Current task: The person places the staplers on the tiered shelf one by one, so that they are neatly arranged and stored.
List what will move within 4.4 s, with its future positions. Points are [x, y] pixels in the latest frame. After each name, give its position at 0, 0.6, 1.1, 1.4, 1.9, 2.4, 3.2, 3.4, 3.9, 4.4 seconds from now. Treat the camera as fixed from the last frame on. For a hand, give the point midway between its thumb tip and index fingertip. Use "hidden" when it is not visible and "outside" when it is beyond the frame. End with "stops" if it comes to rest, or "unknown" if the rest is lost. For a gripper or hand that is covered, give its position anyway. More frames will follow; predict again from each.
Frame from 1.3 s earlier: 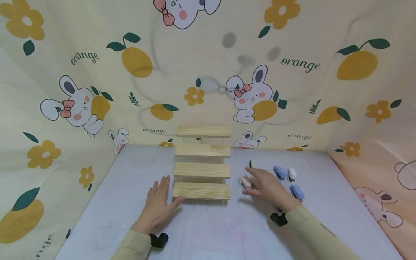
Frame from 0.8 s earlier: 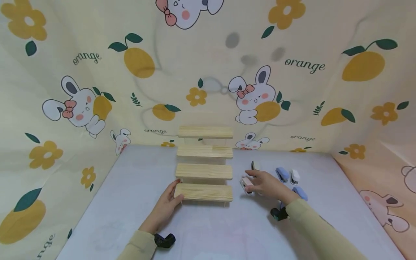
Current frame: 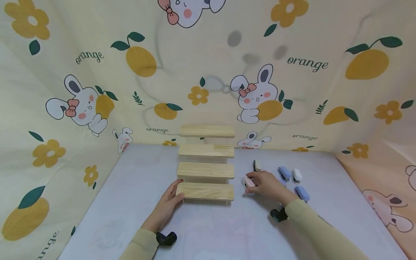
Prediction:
pink mini stapler: [248, 184] [247, 185] [253, 169] [254, 155] [227, 141] [203, 129] [198, 127] [194, 128] stops
right hand: [249, 183] [252, 183] [258, 169] [258, 156] [232, 140] [208, 128] [201, 128] [197, 128] [195, 129] [210, 133]

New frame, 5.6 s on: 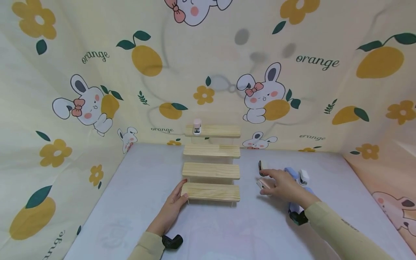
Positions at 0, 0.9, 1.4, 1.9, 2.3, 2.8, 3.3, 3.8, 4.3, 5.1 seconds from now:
pink mini stapler: [265, 185] [265, 187] [263, 188] [263, 187] [265, 172] [258, 154] [235, 135] [218, 125] [216, 127] [214, 127]
right hand: [264, 182] [271, 190] [267, 186] [265, 187] [265, 172] [259, 154] [237, 135] [219, 125] [218, 128] [216, 125]

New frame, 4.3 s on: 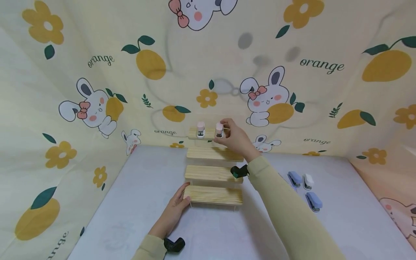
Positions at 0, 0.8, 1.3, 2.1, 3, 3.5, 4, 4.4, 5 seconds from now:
right hand: [221, 131] [219, 128] [218, 129] [239, 132] [265, 163] [268, 166] [268, 167] [268, 169] [268, 162]

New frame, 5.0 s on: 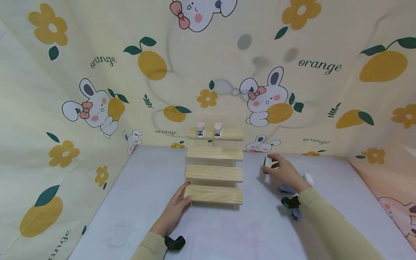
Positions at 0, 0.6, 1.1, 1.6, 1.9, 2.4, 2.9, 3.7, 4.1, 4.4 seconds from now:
white and dark green stapler: [267, 163] [259, 146] [246, 137] [238, 129] [236, 130] stops
right hand: [268, 161] [260, 145] [248, 136] [240, 128] [236, 129] [236, 128] [237, 130] [233, 128] [234, 129] [243, 131]

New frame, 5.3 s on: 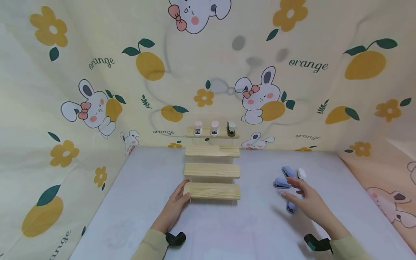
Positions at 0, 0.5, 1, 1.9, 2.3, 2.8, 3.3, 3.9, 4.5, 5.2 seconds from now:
blue mini stapler: [291, 207] [291, 207] [292, 203] [291, 202] [291, 203] [290, 203] [278, 185] [254, 161] [222, 151] [198, 147]
right hand: [288, 185] [291, 195] [293, 199] [292, 199] [292, 200] [291, 200] [278, 183] [255, 160] [223, 151] [202, 148]

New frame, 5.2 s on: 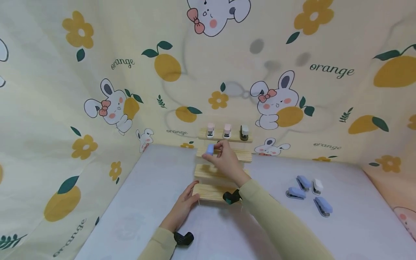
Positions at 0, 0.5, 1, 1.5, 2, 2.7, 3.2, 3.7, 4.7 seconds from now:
blue mini stapler: [296, 193] [296, 193] [296, 193] [296, 193] [296, 193] [296, 193] [296, 193] [296, 192] [284, 189]
right hand: [214, 151] [213, 151] [212, 152] [212, 151] [225, 158] [288, 177] [300, 185] [301, 189] [289, 184]

